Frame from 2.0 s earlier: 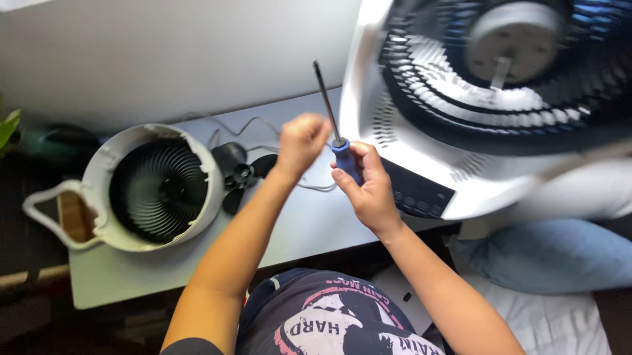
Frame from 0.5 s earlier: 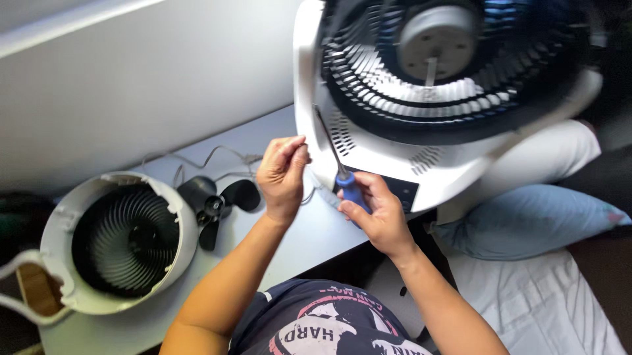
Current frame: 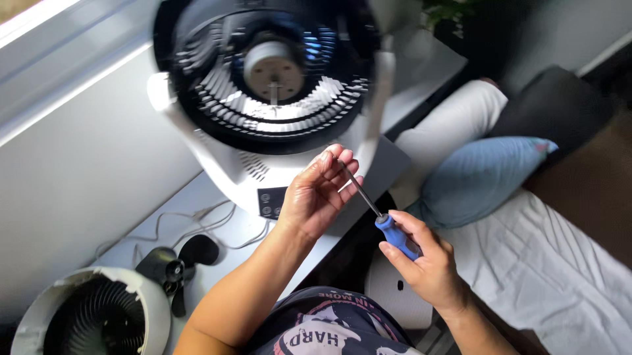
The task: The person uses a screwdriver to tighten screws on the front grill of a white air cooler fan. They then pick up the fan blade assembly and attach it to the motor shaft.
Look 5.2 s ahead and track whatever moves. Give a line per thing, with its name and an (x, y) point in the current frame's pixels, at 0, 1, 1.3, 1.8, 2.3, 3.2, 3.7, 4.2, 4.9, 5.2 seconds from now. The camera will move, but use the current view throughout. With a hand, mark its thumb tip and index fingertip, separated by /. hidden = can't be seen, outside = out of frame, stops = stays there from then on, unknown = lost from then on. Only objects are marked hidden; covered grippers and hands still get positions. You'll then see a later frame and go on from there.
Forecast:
blue-handled screwdriver: (382, 219) (399, 213) (376, 200) (365, 174) (361, 165) (372, 156) (373, 150) (378, 152) (374, 146) (373, 150)
left hand: (323, 156)/(336, 151) (359, 147)/(369, 146) (340, 130)/(351, 128) (338, 127)/(351, 122) (338, 129)/(348, 125) (343, 137)/(341, 124) (339, 126)/(342, 90) (338, 124)/(340, 90) (370, 165)/(367, 128) (375, 167)/(363, 126)
right hand: (384, 245)/(395, 212) (394, 234)/(413, 209) (374, 226)/(389, 198) (360, 202)/(375, 173) (355, 193)/(368, 164) (361, 207)/(383, 167) (399, 184)/(381, 162) (372, 192)/(399, 169) (392, 171)/(378, 161) (367, 201)/(395, 171)

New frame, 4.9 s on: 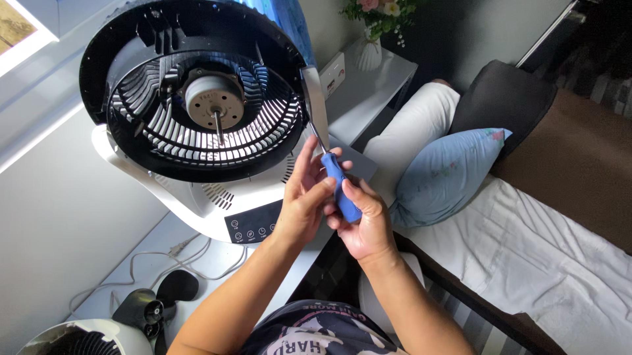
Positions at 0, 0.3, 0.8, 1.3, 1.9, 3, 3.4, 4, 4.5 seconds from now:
blue-handled screwdriver: (329, 160) (327, 164) (319, 170) (321, 171) (324, 167) (319, 168) (328, 163) (323, 165) (329, 160)
left hand: (327, 179)/(322, 143) (333, 180)/(319, 141) (322, 181)/(325, 163) (319, 176)/(321, 163) (314, 165)/(316, 153) (298, 142)/(298, 107) (308, 155)/(305, 127) (323, 164)/(328, 162) (325, 162)/(323, 150)
right hand: (348, 181)/(336, 173) (325, 213)/(345, 182) (315, 217)/(338, 187) (315, 212)/(336, 189) (319, 216)/(327, 183) (325, 214)/(332, 175) (366, 193)/(330, 179) (318, 212)/(332, 181) (323, 202)/(337, 170)

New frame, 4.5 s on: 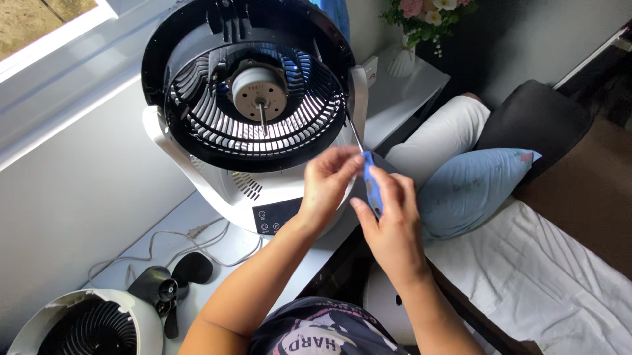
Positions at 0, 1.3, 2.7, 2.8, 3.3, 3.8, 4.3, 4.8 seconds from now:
left hand: (357, 159)/(355, 147) (333, 135)/(332, 108) (331, 135)/(330, 117) stops
right hand: (356, 200)/(374, 168) (348, 197)/(367, 163) (360, 201)/(381, 166) (350, 200)/(371, 167) (364, 203)/(392, 156) (379, 184)/(365, 174) (352, 203)/(368, 172) (391, 183)/(381, 169)

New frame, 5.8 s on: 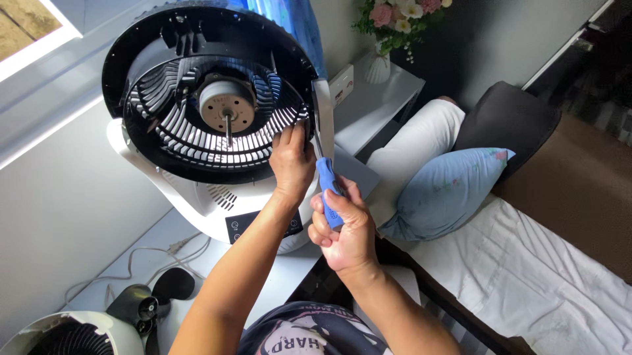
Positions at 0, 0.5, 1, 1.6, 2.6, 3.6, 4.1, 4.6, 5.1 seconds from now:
blue-handled screwdriver: (324, 164) (327, 167) (332, 170) (281, 215) (252, 231) hidden hidden hidden hidden
black three-blade fan propeller: (147, 307) (147, 307) (147, 307) (147, 307) (169, 277) (258, 223) (282, 201) (286, 202) (288, 208)
left hand: (307, 144)/(304, 121) (307, 144)/(306, 118) (306, 144)/(302, 120) (276, 191)/(265, 166) (179, 282)/(161, 271) (246, 212)/(254, 194) (267, 185)/(286, 181) (268, 190)/(288, 181) (267, 204)/(290, 186)
right hand: (332, 193)/(328, 177) (346, 197)/(325, 192) (343, 200)/(321, 191) (271, 252)/(262, 242) (256, 252)/(248, 228) (266, 240)/(274, 201) (287, 213)/(290, 178) (284, 214)/(290, 180) (281, 223)/(288, 188)

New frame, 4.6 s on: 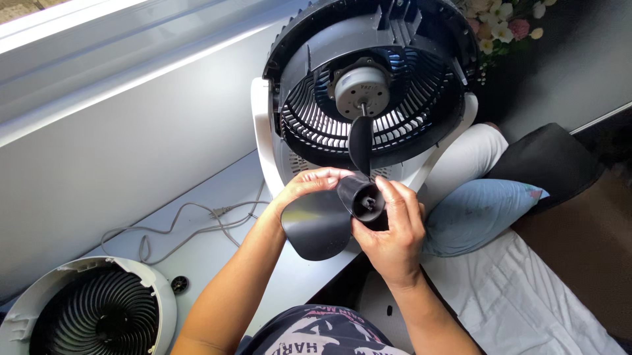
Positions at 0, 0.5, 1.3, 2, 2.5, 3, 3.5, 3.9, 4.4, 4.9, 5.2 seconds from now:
black three-blade fan propeller: (357, 199) (358, 206) (423, 203) (359, 203) (379, 183) (379, 168) (378, 164) (383, 163) (375, 169) (356, 172) (363, 159)
left hand: (334, 181)/(353, 177) (330, 195)/(352, 183) (364, 220)/(373, 198) (348, 218)/(334, 175) (360, 213)/(355, 174) (362, 198)/(364, 183) (353, 196)/(361, 179) (358, 194)/(358, 166) (363, 194)/(349, 154) (343, 187)/(342, 164) (345, 184)/(344, 164)
right hand: (354, 211)/(379, 180) (354, 220)/(378, 188) (449, 204)/(419, 199) (385, 211)/(380, 186) (379, 198)/(389, 187) (375, 169)/(374, 159) (387, 162)/(397, 150) (399, 165)/(407, 158) (390, 181)/(394, 176) (368, 201)/(380, 185) (376, 180)/(381, 170)

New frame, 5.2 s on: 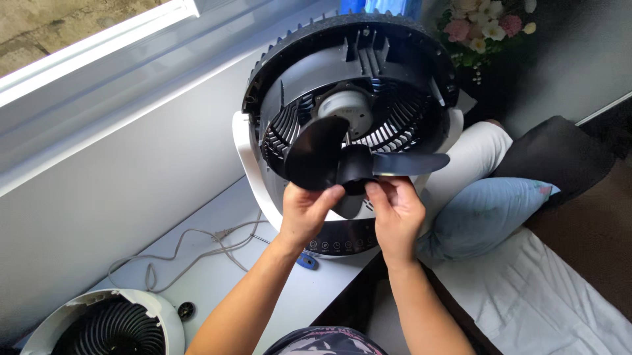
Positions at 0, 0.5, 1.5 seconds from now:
black three-blade fan propeller: (354, 166) (358, 144) (367, 150)
white fan body with black housing: (347, 136) (347, 136) (334, 128)
left hand: (340, 191)/(338, 171) (302, 167)/(289, 145) (298, 194)/(247, 136)
right hand: (370, 184)/(374, 173) (371, 156)/(383, 151) (351, 166)/(372, 146)

